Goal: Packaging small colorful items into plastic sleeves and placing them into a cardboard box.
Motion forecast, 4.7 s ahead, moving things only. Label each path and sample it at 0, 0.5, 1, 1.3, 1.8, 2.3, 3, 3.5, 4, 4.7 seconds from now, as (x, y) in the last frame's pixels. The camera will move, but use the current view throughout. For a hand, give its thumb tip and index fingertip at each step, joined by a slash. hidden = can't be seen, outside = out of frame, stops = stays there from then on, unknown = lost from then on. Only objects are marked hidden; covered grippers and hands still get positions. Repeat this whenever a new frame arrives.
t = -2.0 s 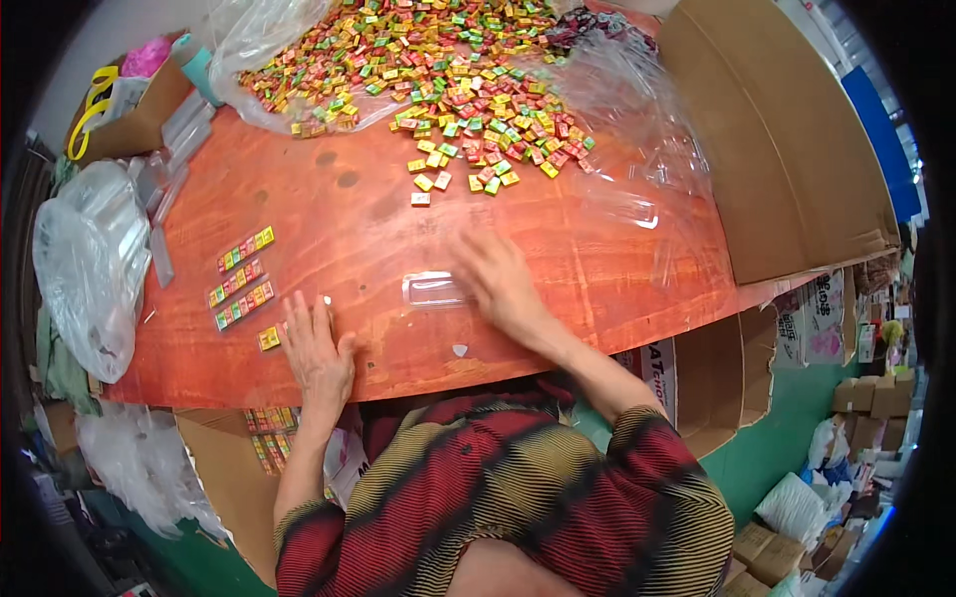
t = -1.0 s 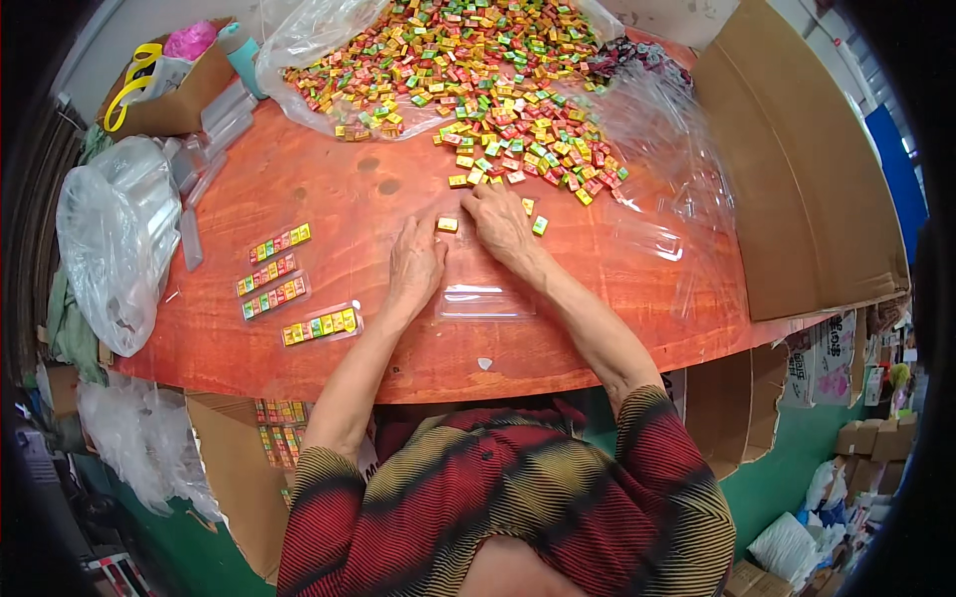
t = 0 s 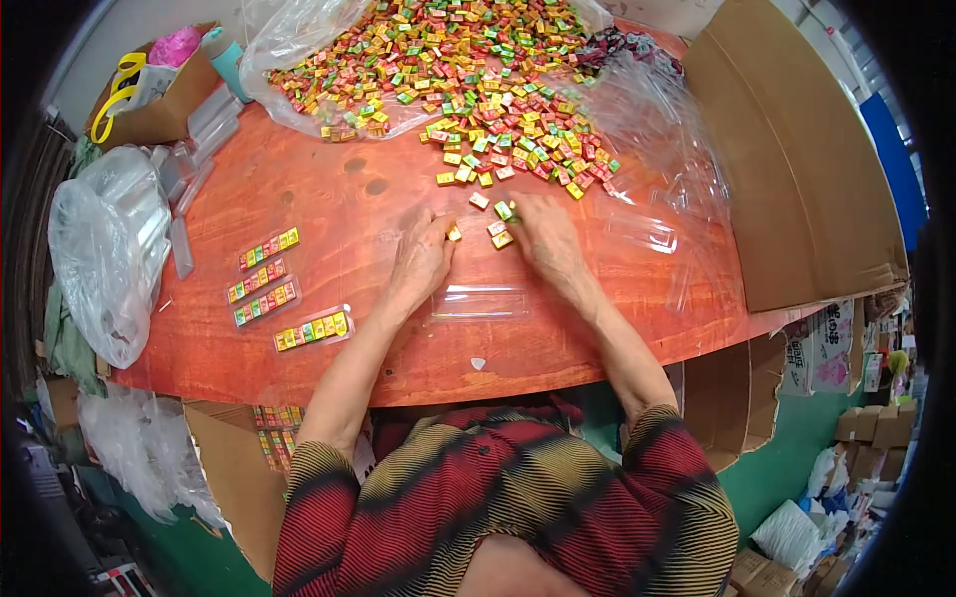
clear plastic sleeve: (480, 301) (480, 301) (480, 301) (480, 301) (480, 301) (480, 301) (480, 301) (477, 306) (466, 302) (386, 242)
row of small colorful blocks: (485, 233) (482, 230) (486, 237) (487, 237) (482, 241) (492, 239) (481, 257) (481, 306) (467, 302) (392, 240)
left hand: (453, 245)/(453, 223) (468, 252)/(471, 219) (472, 249)/(474, 227) (482, 255)/(483, 229) (472, 255)/(472, 231) (474, 254)/(477, 229) (479, 273)/(483, 248) (484, 351)/(461, 301) (484, 348)/(459, 296) (394, 278)/(374, 240)
right hand: (518, 224)/(513, 200) (493, 242)/(510, 229) (510, 216)/(504, 200) (519, 245)/(518, 219) (503, 249)/(498, 221) (535, 247)/(531, 230) (504, 270)/(495, 247) (504, 359)/(518, 303) (488, 361)/(510, 293) (457, 258)/(463, 217)

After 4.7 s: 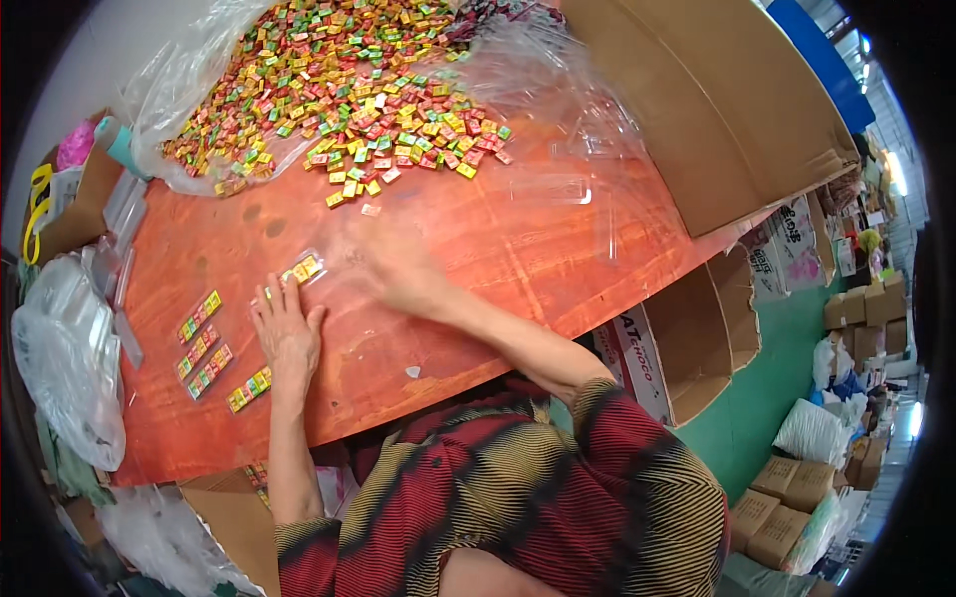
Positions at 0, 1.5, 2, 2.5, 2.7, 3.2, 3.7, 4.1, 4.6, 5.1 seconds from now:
clear plastic sleeve: (294, 279) (255, 300) stops
row of small colorful blocks: (297, 276) (255, 300) stops
clear plastic sleeve: hidden (408, 300) (399, 300) (392, 315) (394, 315) (380, 321) stops
clear plastic sleeve: (550, 190) (470, 254) (476, 249) (476, 249) (476, 249) (486, 253) (484, 246) (482, 235) stops
clear plastic sleeve: hidden hidden (543, 186) (508, 211) (528, 212) (517, 202) (525, 206) stops
left hand: (317, 310)/(289, 279) (404, 322)/(395, 298) (400, 325)/(391, 312) (392, 344)/(384, 332) (394, 343)/(386, 331) (413, 335)/(400, 321) (392, 325)/(381, 308) (355, 221)/(345, 194) (361, 249)/(352, 236) (373, 250)/(361, 235)
right hand: (365, 274)/(358, 232) (511, 246)/(493, 227) (541, 189)/(545, 177) (526, 215)/(533, 203) (527, 208)/(535, 195) (506, 244)/(504, 206) (457, 234)/(441, 206) (364, 208)/(354, 191) (407, 236)/(386, 221) (397, 235)/(390, 216)

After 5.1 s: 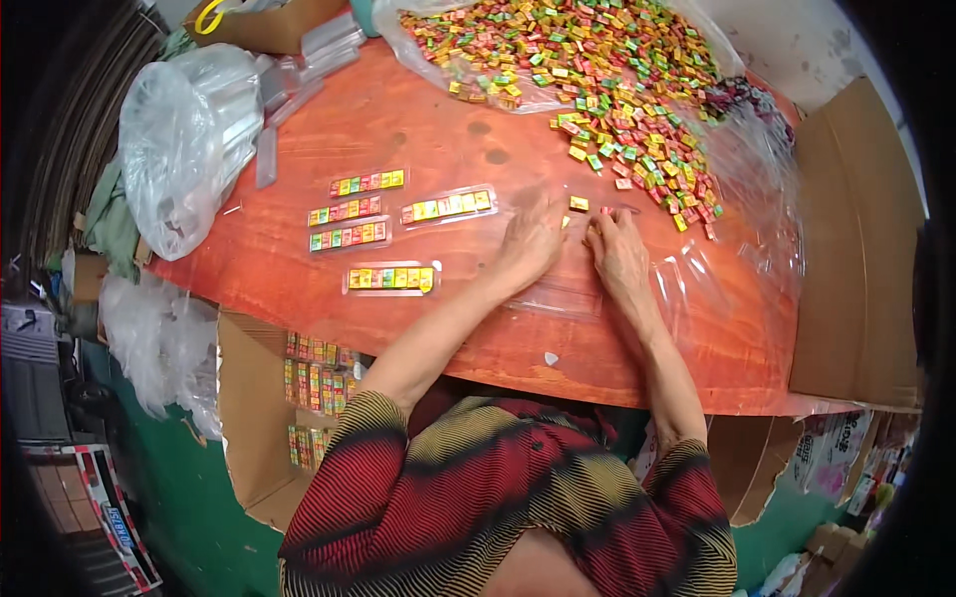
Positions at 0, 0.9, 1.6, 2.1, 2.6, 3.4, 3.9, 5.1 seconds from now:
row of small colorful blocks: (589, 215) (612, 227) (595, 225) (591, 225) (591, 227) (563, 213) (584, 221) (577, 223)
left hand: (566, 233)/(564, 214) (573, 238)/(570, 214) (572, 229)/(582, 198) (561, 232)/(566, 211) (566, 232)/(569, 204) (555, 225)/(553, 201) (568, 227)/(572, 203) (544, 244)/(553, 199)
right hand: (594, 235)/(598, 215) (686, 275)/(689, 270) (613, 225)/(625, 208) (611, 246)/(624, 237) (623, 235)/(628, 221) (571, 201)/(575, 188) (602, 214)/(617, 203) (601, 247)/(610, 205)

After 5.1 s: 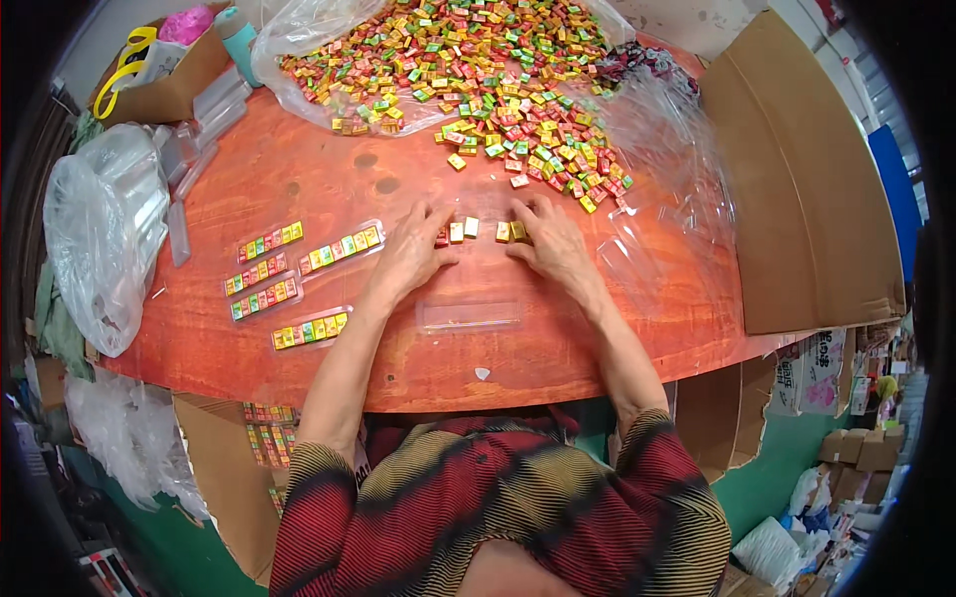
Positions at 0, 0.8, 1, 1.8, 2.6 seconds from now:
clear plastic sleeve: (471, 315) (471, 315) (471, 315) (479, 308) (421, 311)
row of small colorful blocks: (484, 231) (481, 245) (475, 305) (485, 308) (430, 309)
left hand: (456, 260)/(454, 213) (476, 264)/(476, 242) (471, 320)/(464, 291) (493, 357)/(473, 301) (452, 322)/(435, 287)
right hand: (514, 249)/(513, 206) (501, 258)/(497, 239) (501, 320)/(497, 294) (500, 367)/(516, 305) (456, 311)/(451, 295)

